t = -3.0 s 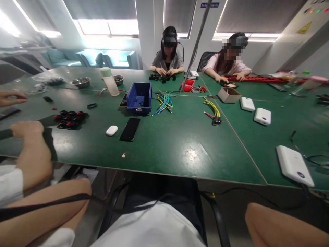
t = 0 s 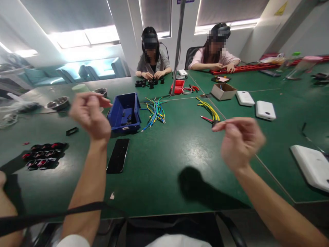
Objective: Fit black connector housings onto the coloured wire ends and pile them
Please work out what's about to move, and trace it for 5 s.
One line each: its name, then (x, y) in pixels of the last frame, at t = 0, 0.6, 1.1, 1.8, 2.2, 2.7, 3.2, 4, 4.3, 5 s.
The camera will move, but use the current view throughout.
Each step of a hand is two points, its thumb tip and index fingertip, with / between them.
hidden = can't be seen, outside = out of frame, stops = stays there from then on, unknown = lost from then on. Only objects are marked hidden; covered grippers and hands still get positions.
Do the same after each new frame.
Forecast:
yellow-green wire: hidden hidden hidden hidden hidden hidden hidden (159, 99) (160, 99) (175, 108)
left hand: (95, 98)/(100, 95) (134, 123)/(135, 119) (132, 119)/(134, 117) (132, 119)/(133, 114) (133, 118)/(131, 114) (133, 117)/(131, 115) (133, 118)/(131, 115) (131, 117)/(132, 115) (133, 116)/(131, 113) (132, 117)/(133, 116)
right hand: (226, 125)/(225, 123) (181, 126)/(181, 128) (177, 119)/(176, 119) (159, 110)/(162, 112) (157, 110)/(161, 113) (157, 112)/(161, 114) (159, 113)/(162, 115) (164, 103)/(164, 106) (165, 102)/(165, 107) (170, 116)/(173, 114)

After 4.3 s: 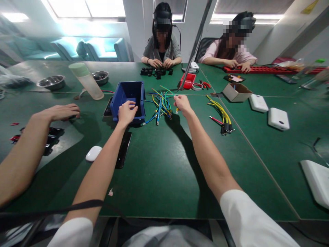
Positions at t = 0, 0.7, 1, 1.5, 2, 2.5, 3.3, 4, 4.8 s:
yellow-green wire: (170, 92) (186, 104) (194, 108) (197, 107) (200, 113) (198, 111) stops
black connector housing: hidden hidden hidden hidden hidden (135, 111) (163, 130) (163, 132) (163, 132)
left hand: (137, 108)/(136, 104) (136, 109)/(138, 107) (136, 109)/(137, 107) (137, 108)/(138, 105) (136, 106)/(137, 102) (139, 108)/(141, 104) (165, 131)/(167, 128) stops
right hand: (174, 96)/(173, 101) (179, 113)/(183, 111) (183, 118)/(187, 119) (184, 119)/(187, 119) (186, 120)/(188, 121) (184, 122)/(187, 122) (184, 123)/(187, 122) (180, 124)/(186, 121) (180, 124)/(185, 121)

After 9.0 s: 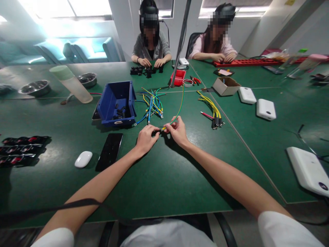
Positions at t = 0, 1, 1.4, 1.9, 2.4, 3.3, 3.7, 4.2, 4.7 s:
yellow-green wire: (181, 104) (181, 105) (181, 107) (180, 108) (180, 109) (179, 110) (178, 110) (179, 111) (181, 111)
right hand: (166, 124)/(172, 122) (165, 126)/(172, 122) (165, 126)/(171, 122) stops

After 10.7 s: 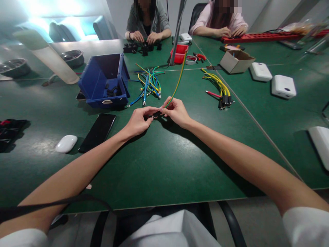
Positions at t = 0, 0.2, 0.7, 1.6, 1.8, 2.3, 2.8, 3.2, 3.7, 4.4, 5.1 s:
yellow-green wire: (178, 82) (180, 82) (182, 82) (187, 84) (188, 85) (187, 86) (186, 87) (176, 93) (167, 92) (173, 82) (172, 81)
left hand: (155, 120)/(161, 110) (155, 120)/(162, 109) (155, 118)/(159, 113) (163, 119)/(161, 114) (162, 118)/(161, 114) (163, 118)/(160, 115) (164, 119)/(161, 116) (162, 120)/(158, 119) (154, 122)/(151, 125) (158, 119)/(161, 114) (159, 119)/(161, 113)
right hand: (158, 110)/(165, 108) (157, 109)/(165, 108) (159, 106)/(167, 105) (160, 103)/(166, 101) (159, 104)/(166, 102) (160, 105)/(165, 104) (159, 106)/(163, 104) (158, 108)/(159, 103) (151, 113)/(153, 107) (159, 110)/(160, 100) (160, 110)/(160, 98)

